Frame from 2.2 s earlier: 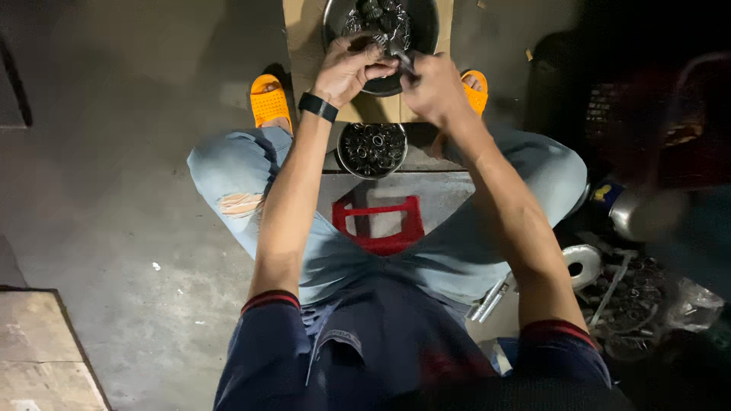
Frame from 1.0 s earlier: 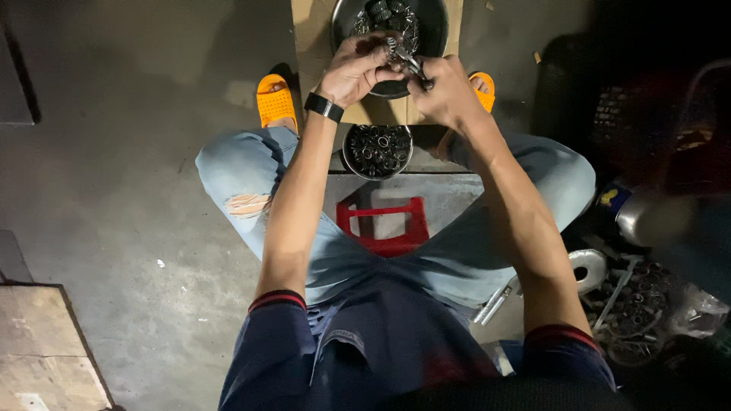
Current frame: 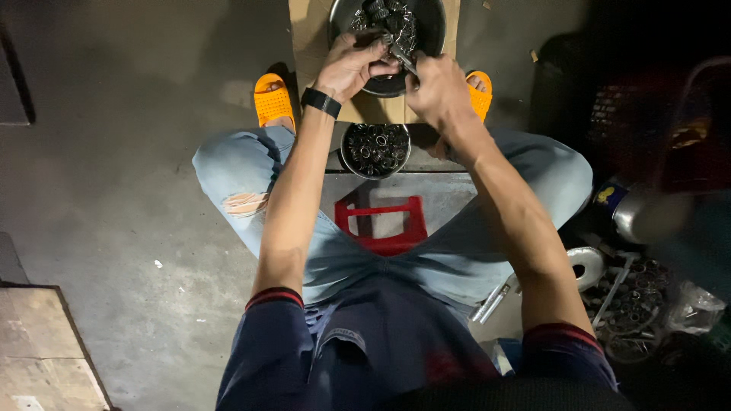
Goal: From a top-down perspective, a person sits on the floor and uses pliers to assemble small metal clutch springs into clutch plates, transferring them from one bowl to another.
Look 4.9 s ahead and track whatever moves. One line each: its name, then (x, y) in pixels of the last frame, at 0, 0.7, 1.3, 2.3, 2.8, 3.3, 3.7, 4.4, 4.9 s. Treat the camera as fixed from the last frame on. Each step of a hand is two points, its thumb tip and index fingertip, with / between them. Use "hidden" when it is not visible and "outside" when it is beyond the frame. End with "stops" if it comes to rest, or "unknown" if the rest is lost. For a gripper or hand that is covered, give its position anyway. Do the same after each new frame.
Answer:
metal pliers: (408, 64) (408, 66) (411, 67) (410, 68) (478, 50) (512, 36) hidden hidden (518, 49)
small ribbed metal clutch ring: (387, 41) (387, 43) (389, 46) (388, 45) (378, 44) (369, 51) (361, 57) hidden hidden
left hand: (389, 47)/(390, 42) (391, 51)/(396, 37) (390, 52)/(397, 40) (390, 50)/(397, 43) (392, 47)/(391, 36) (374, 65)/(374, 56) (383, 58)/(385, 51) (375, 155)/(376, 152) (394, 79)/(396, 76)
right hand: (417, 82)/(417, 92) (417, 82)/(418, 86) (415, 85)/(418, 92) (409, 88)/(409, 96) (471, 73)/(476, 82) (495, 39)/(493, 54) (511, 57)/(514, 60) (529, 112)/(533, 113) (505, 57)/(502, 72)

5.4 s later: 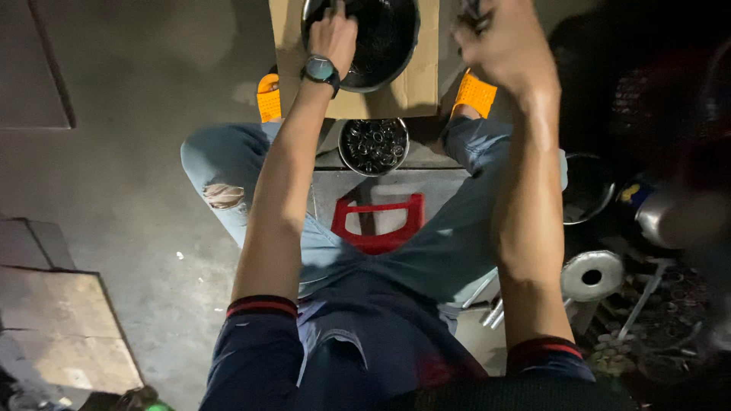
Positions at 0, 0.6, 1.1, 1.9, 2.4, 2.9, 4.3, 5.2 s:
metal pliers: (476, 15) (382, 45) (376, 45) (381, 48) stops
left hand: (348, 21)/(355, 16) (353, 45)/(342, 12) (337, 37)/(342, 21) (348, 31)/(355, 33) (348, 34)/(354, 19) (354, 35)/(364, 27) (358, 35)/(366, 26) (356, 35)/(366, 21)
right hand: (454, 34)/(471, 35) (382, 61)/(383, 58) (376, 64)/(384, 74) (382, 70)/(399, 76) (377, 72)/(382, 86) (387, 70)/(400, 77) stops

